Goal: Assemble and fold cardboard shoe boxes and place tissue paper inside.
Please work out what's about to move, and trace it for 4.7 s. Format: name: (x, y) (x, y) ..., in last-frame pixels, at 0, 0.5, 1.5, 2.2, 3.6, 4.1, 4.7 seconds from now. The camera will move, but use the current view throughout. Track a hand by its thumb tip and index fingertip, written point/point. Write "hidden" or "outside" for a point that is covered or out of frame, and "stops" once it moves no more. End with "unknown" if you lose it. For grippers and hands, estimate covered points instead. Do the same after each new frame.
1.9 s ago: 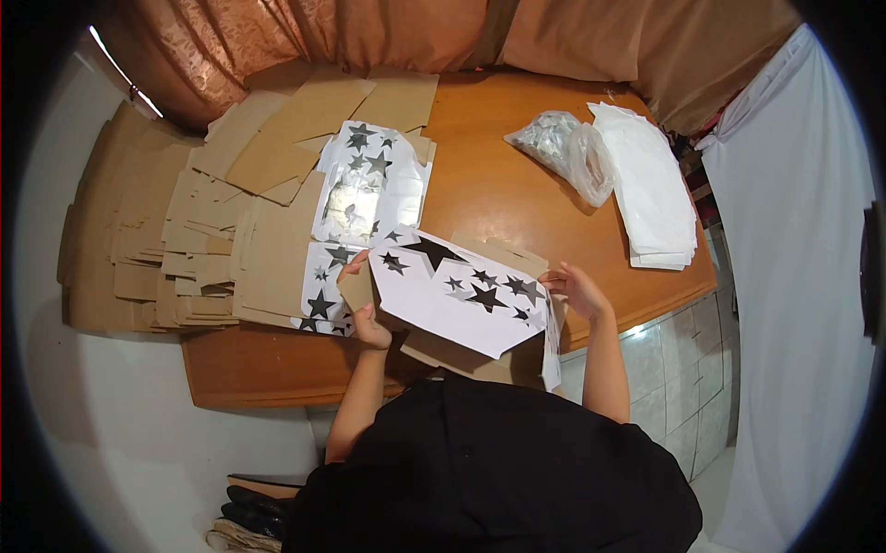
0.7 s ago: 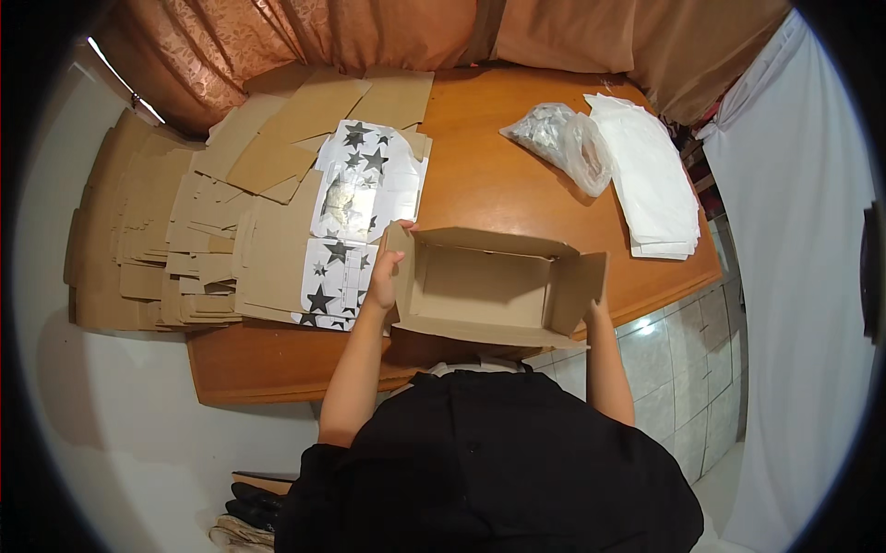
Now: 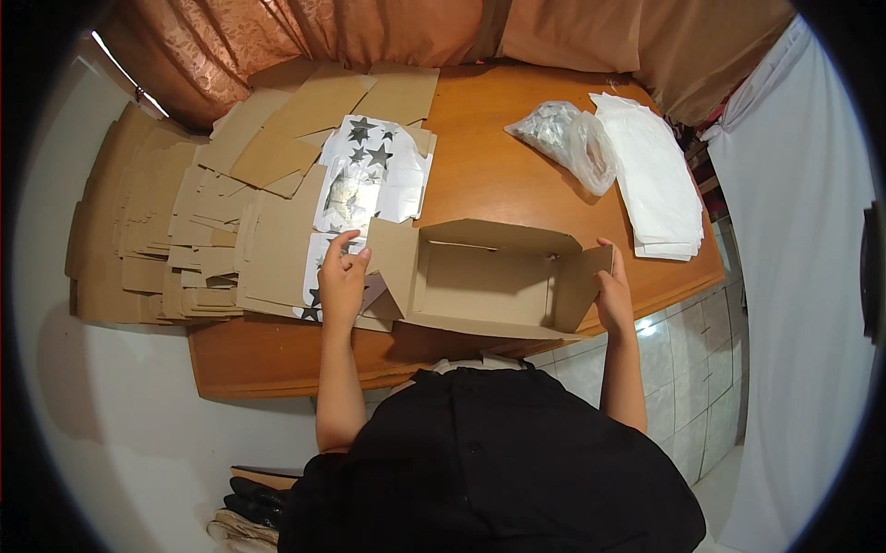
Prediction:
white cardboard shoe box with black stars: (485, 279) (495, 276) (490, 278) (493, 279) (515, 239) (526, 239) (517, 241)
left hand: (370, 256)/(359, 239) (426, 301)/(419, 262) (445, 300)/(439, 272) (446, 264)/(421, 223) (452, 305)/(416, 267) (468, 322)/(463, 300) (507, 305)/(502, 282)
right hand: (597, 275)/(599, 238) (599, 275)/(601, 238) (551, 268)/(572, 239) (549, 273)/(562, 253) (582, 268)/(585, 248) (583, 286)/(583, 267) (538, 301)/(528, 279)

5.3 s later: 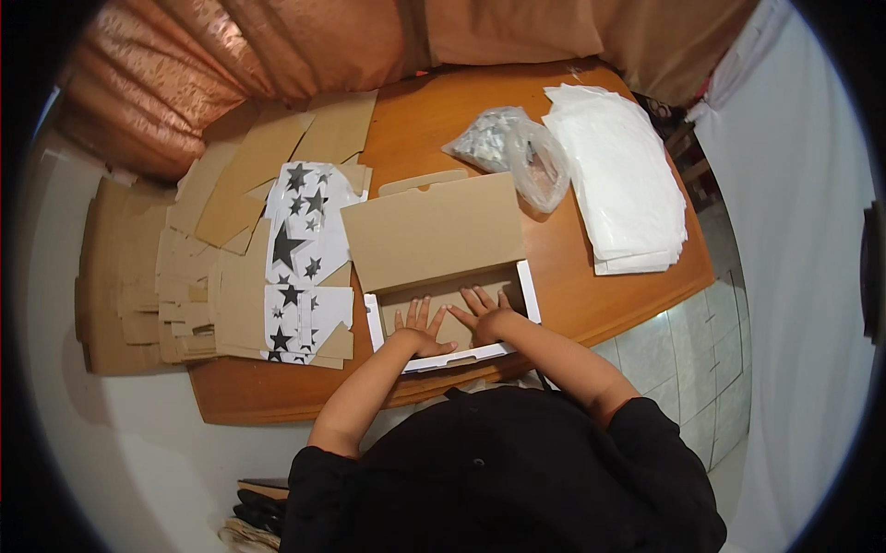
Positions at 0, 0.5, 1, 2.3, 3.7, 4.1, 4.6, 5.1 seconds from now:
white cardboard shoe box with black stars: (443, 274) (447, 270) (465, 277) (465, 277) (446, 278) (437, 288) stops
white tissue paper sheet: (619, 180) (619, 180) (653, 222) (449, 283) (460, 302) (449, 315) (448, 312) (453, 308)
left hand: (457, 351)/(444, 308) (460, 308)/(450, 291) (588, 306)/(617, 266) (375, 233)/(367, 242) (467, 329)/(478, 318) (450, 365)/(460, 352) (448, 333)/(449, 325) (425, 348)/(413, 341)
right hand: (466, 350)/(452, 307) (581, 275)/(584, 261) (623, 329)/(620, 330) (503, 272)/(514, 270) (543, 312)/(543, 303) (500, 324)/(501, 308) (486, 338)/(483, 319) (500, 322)/(505, 318)

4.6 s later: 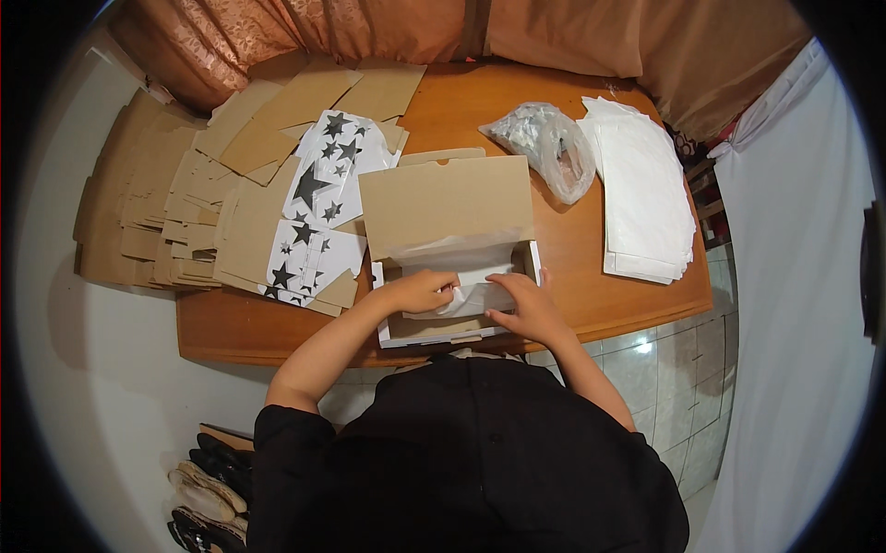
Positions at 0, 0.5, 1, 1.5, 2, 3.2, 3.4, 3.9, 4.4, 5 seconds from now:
white tissue paper sheet: (460, 276) (464, 275) (461, 275) (463, 291) (464, 295) (478, 287) (470, 294) (463, 294) (448, 290) (461, 289)
left hand: (456, 297)/(457, 291) (428, 311)/(417, 301) (441, 259)/(449, 219) (442, 315)/(448, 270) (436, 317)/(454, 273) (472, 301)/(482, 278) (455, 309)/(458, 305) (464, 305)/(454, 308) (446, 318)/(435, 323) (448, 334)/(444, 323)
right hand: (494, 306)/(494, 287) (508, 295)/(514, 293) (506, 272)/(497, 247) (495, 268)/(489, 244) (502, 280)/(493, 273) (548, 192)/(543, 188) (567, 173)/(566, 169) (563, 157)/(568, 155) (488, 280)/(486, 273) (533, 180)/(547, 166)

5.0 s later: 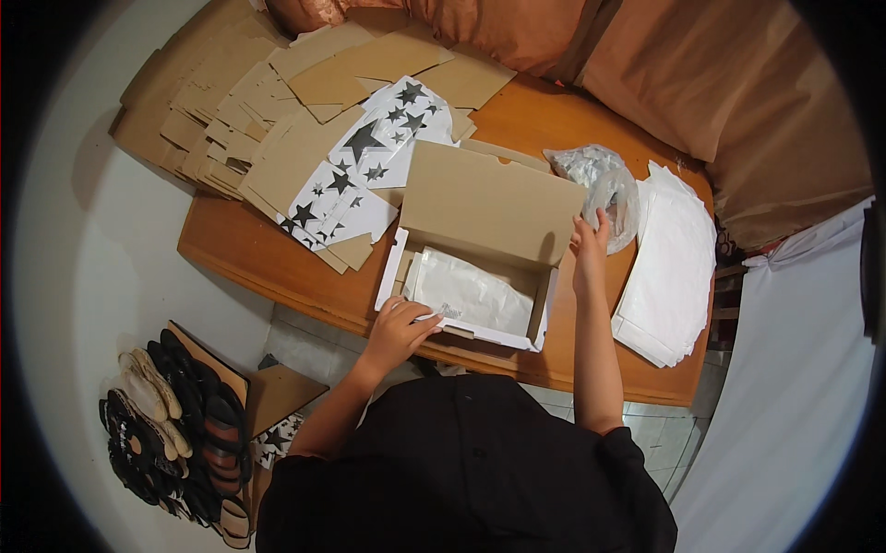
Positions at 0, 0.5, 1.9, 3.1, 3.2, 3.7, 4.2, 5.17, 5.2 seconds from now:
white cardboard shoe box with black stars: (478, 249) (489, 267) (480, 262) (483, 263) (482, 263) (483, 263) (482, 263) (470, 281) (463, 284)
left hand: (438, 331)/(439, 319) (465, 323)/(478, 319) (458, 329)/(465, 314) (448, 306)/(444, 293) (448, 305)/(443, 293) (449, 305)/(444, 294) (451, 305)/(445, 294) (485, 327)/(429, 302) (476, 328)/(423, 305)
right hand: (575, 218)/(592, 210) (530, 303)/(587, 260) (521, 312)/(535, 293) (489, 318)/(485, 310) (489, 316)/(484, 307) (486, 317)/(484, 310) (491, 309)/(494, 301) (542, 277)/(535, 283) (538, 288)/(529, 290)

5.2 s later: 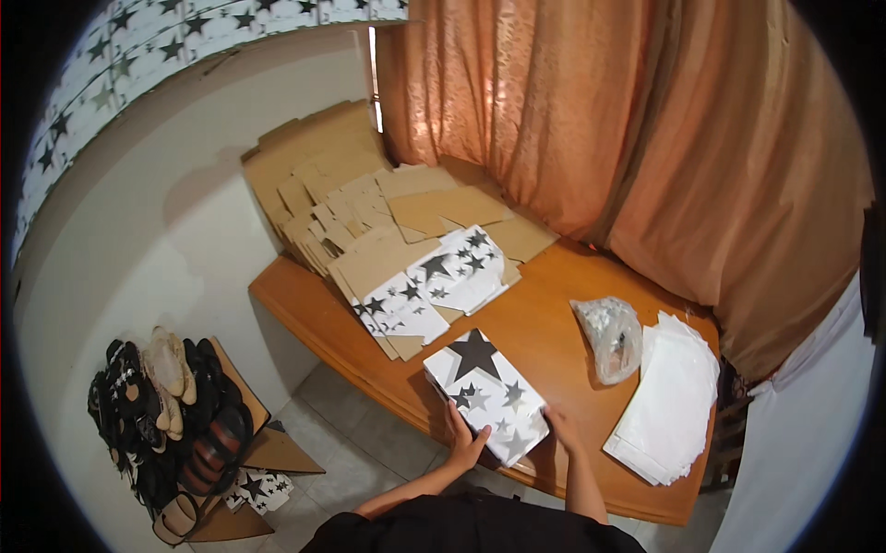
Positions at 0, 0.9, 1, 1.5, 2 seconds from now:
white cardboard shoe box with black stars: (487, 395) (146, 534) hidden hidden hidden
right hand: (549, 407)/(542, 411) outside/(172, 520) outside/(113, 520) unknown

